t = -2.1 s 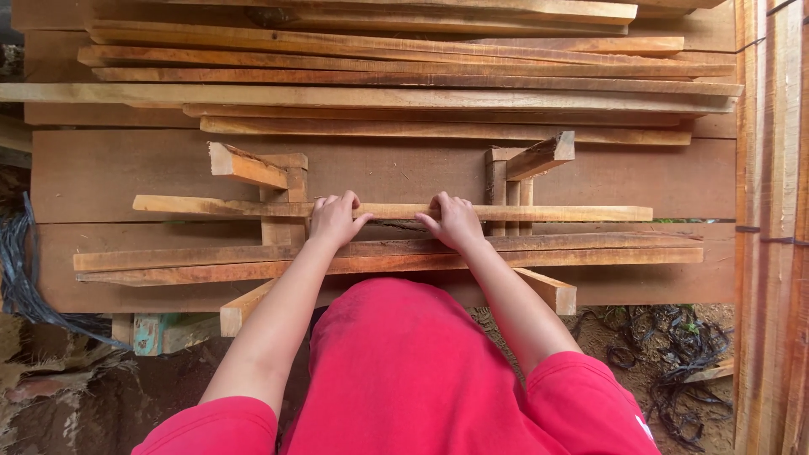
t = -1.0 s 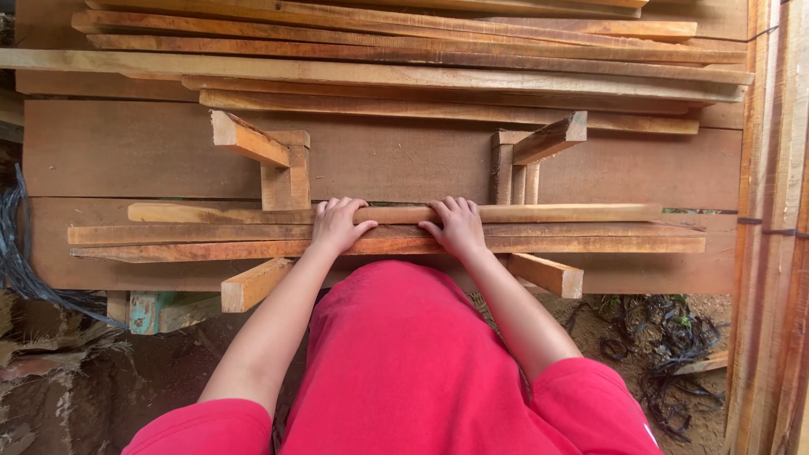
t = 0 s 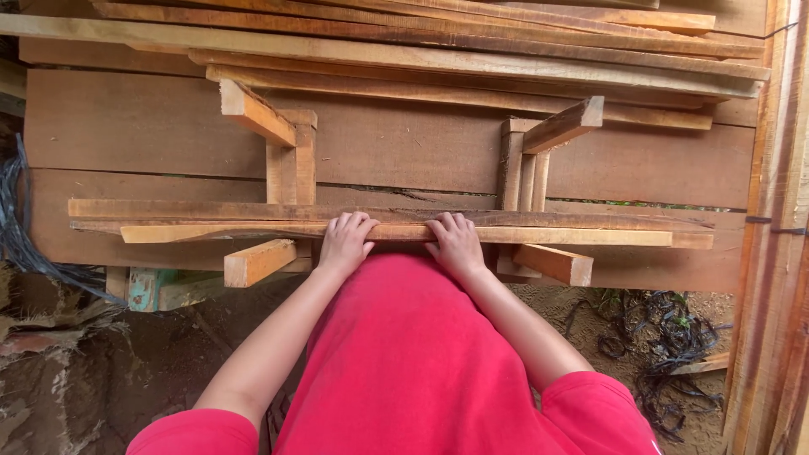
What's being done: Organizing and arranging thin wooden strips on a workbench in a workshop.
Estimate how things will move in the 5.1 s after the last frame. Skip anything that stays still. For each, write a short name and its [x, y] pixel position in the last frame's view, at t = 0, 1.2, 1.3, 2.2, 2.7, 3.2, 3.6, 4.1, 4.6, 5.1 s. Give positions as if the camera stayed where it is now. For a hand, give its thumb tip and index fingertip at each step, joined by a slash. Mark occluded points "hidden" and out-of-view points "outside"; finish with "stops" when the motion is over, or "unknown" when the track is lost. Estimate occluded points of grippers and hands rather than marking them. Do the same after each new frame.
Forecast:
dark brown tapered wooden strip: [392, 215] [391, 198] [391, 188] [398, 182] stops
long pale yellow wooden strip: [411, 4] [411, 4] [411, 4] [411, 4] [411, 4] [411, 4] [405, 8] [403, 8] outside [403, 151]
left hand: [371, 245]/[374, 223] [373, 194]/[363, 187] [377, 196]/[366, 177] [377, 254]/[385, 229] [391, 241]/[383, 226] [396, 73]/[393, 68] [384, 22]/[361, 10] [378, 40]/[363, 18] [361, 32]/[333, 13] [350, 165]/[344, 149]
right hand: [430, 247]/[429, 224] [432, 196]/[447, 193] [429, 200]/[440, 183] [440, 254]/[440, 233] [424, 246]/[433, 225] [444, 49]/[451, 43] [453, 36]/[467, 29] [450, 32]/[466, 23] [475, 31]/[500, 9] [456, 171]/[464, 145]

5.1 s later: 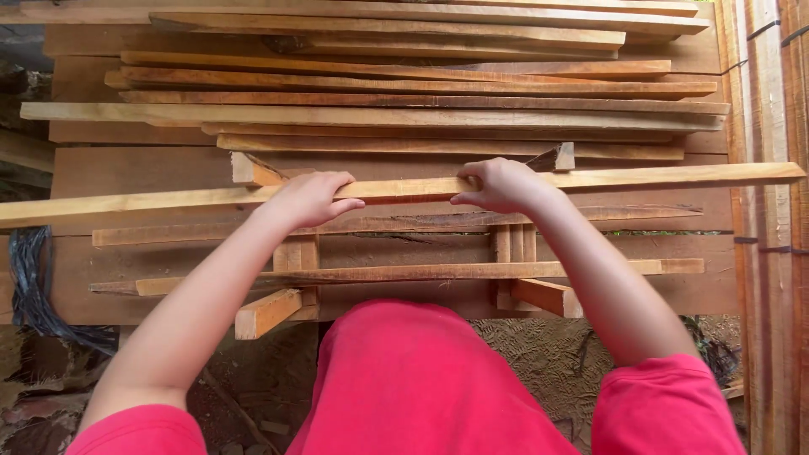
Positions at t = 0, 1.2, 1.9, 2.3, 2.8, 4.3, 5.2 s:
dark brown tapered wooden strip: [398, 224] [398, 224] [403, 219] [404, 203] stops
long pale yellow wooden strip: [404, 191] [411, 200] [406, 244] [406, 226] [407, 253] [407, 233] [404, 253]
left hand: [358, 204]/[352, 191] [385, 212]/[362, 203] [378, 253]/[367, 241] [374, 235]/[365, 222] [373, 241]/[367, 252] [372, 236]/[368, 234] [376, 242]/[368, 258]
right hand: [453, 206]/[460, 183] [440, 204]/[451, 193] [434, 243]/[450, 235] [435, 226]/[450, 218] [439, 250]/[449, 250] [445, 238]/[453, 223] [438, 242]/[454, 252]

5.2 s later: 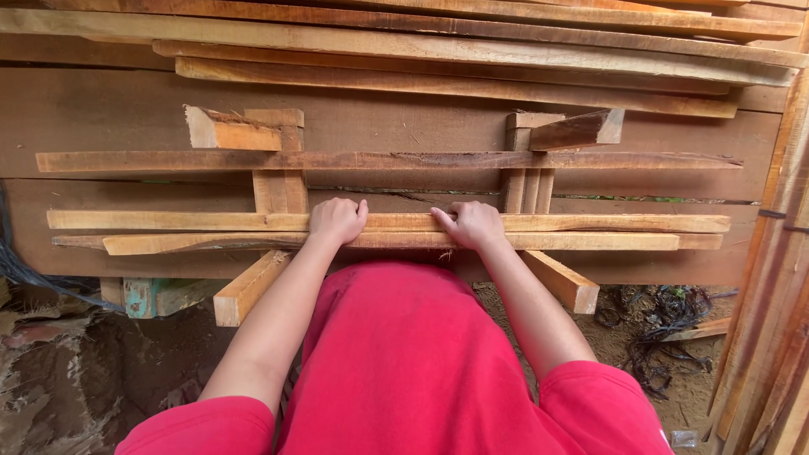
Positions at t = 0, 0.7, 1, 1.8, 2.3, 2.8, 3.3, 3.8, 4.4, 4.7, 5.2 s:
dark brown tapered wooden strip: [392, 161] [392, 161] [392, 161] [392, 161] [391, 203] [386, 203] [386, 208] [392, 202] stops
orange wooden strip with dark knot: [423, 25] [423, 25] [423, 25] [423, 25] [423, 25] [423, 25] [423, 25] [423, 25] [430, 26] [453, 22] [473, 53]
left hand: [363, 207]/[353, 221] [360, 207]/[353, 219] [363, 207]/[354, 222] [379, 190]/[373, 171] [362, 192]/[357, 196] [362, 188]/[352, 201] [358, 188]/[346, 207] [364, 130]/[357, 124] [365, 55]/[357, 23] [359, 37]/[353, 17] [365, 67]/[348, 21]
right hand: [433, 212]/[450, 221] [442, 216]/[450, 216] [438, 216]/[452, 223] [446, 190]/[456, 169] [456, 191]/[468, 201] [436, 200]/[459, 203] [430, 206]/[455, 203] [447, 136]/[459, 129] [479, 56]/[489, 31] [487, 48]/[496, 30] [509, 84]/[522, 32]

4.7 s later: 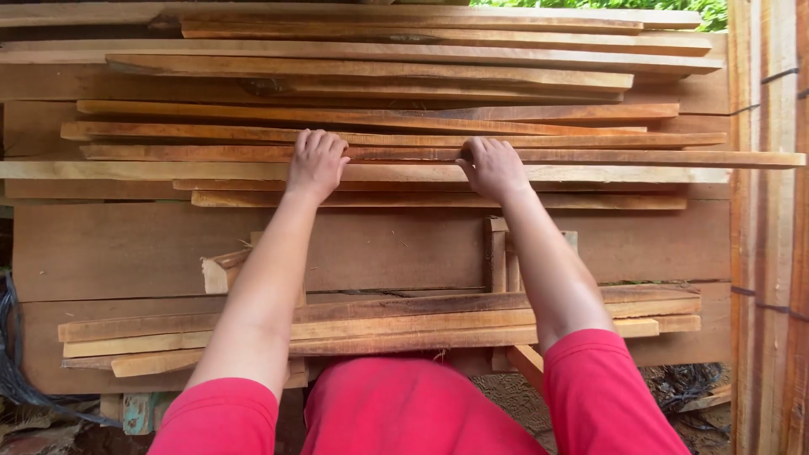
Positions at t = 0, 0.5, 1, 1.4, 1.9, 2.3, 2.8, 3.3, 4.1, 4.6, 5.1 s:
orange wooden strip with dark knot: [427, 154] [439, 215] [409, 301] [395, 266] [390, 286] [390, 294] [383, 311] [384, 324] [388, 322] stops
left hand: [347, 160]/[342, 145] [350, 208]/[334, 174] [333, 296]/[321, 270] [350, 274]/[338, 256] [362, 274]/[352, 275] [362, 283]/[349, 288] [363, 315]/[346, 297] [358, 325]/[351, 309] [354, 345]/[350, 307] [354, 341]/[351, 309] [356, 343]/[354, 292]
right hand: [462, 164]/[468, 149] [477, 225]/[482, 186] [448, 304]/[452, 267] [433, 276]/[437, 256] [414, 282]/[431, 274] [412, 288]/[431, 280] [419, 311]/[437, 298] [424, 322]/[428, 308] [422, 344]/[430, 308] [408, 310]/[427, 289] [405, 312]/[424, 288]

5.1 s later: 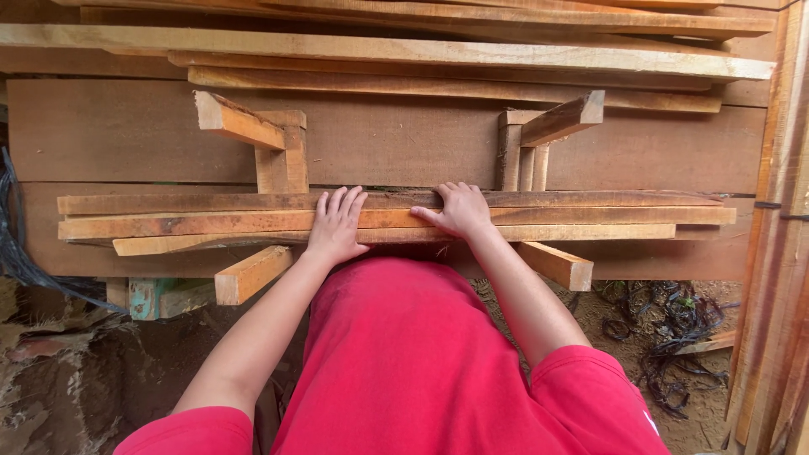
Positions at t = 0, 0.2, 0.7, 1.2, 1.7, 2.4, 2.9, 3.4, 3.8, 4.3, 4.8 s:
thin orange-brown wooden strip with dark patch: [422, 11] [422, 11] [422, 11] [422, 11] [422, 11] [422, 11] [422, 11] [415, 11] [417, 15] outside [413, 135]
left hand: [364, 249]/[362, 194] [386, 233]/[363, 186] [375, 254]/[365, 189] [366, 248]/[364, 189] [365, 247]/[365, 206] [392, 217]/[369, 204] [382, 129]/[375, 124] [360, 46]/[341, 25] [355, 41]/[342, 20] [362, 5]/outside [344, 144]/[315, 145]
right hand: [415, 211]/[435, 193] [415, 210]/[434, 194] [415, 239]/[426, 190] [430, 250]/[425, 190] [432, 248]/[430, 204] [422, 206]/[433, 188] [432, 97]/[445, 76] [452, 43]/[472, 27] [453, 40]/[470, 16] [486, 6]/outside [483, 154]/[495, 142]

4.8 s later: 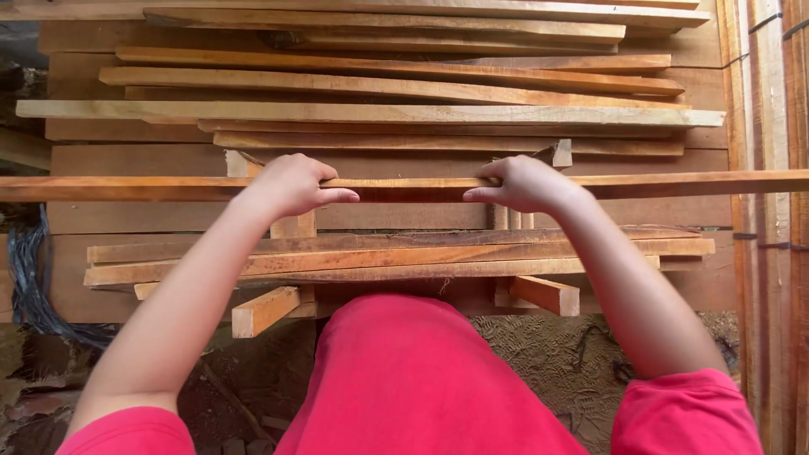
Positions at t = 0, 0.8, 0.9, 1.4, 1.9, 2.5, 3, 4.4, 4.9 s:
thin orange-brown wooden strip with dark patch: [411, 190] [416, 198] [418, 196] [412, 229] [406, 240] [407, 237] [407, 238] [396, 239] [394, 239]
left hand: [354, 197]/[330, 199] [367, 211]/[370, 203] [376, 214]/[371, 202] [375, 226]/[363, 235] [370, 246]/[360, 237] [385, 280]/[362, 233] [377, 289]/[364, 230] stops
right hand: [470, 202]/[481, 192] [444, 206]/[448, 197] [435, 199]/[447, 197] [429, 224]/[441, 229] [431, 245]/[441, 229] [431, 243]/[442, 228] [432, 242]/[440, 231] [427, 282]/[425, 227] [421, 284]/[423, 229]

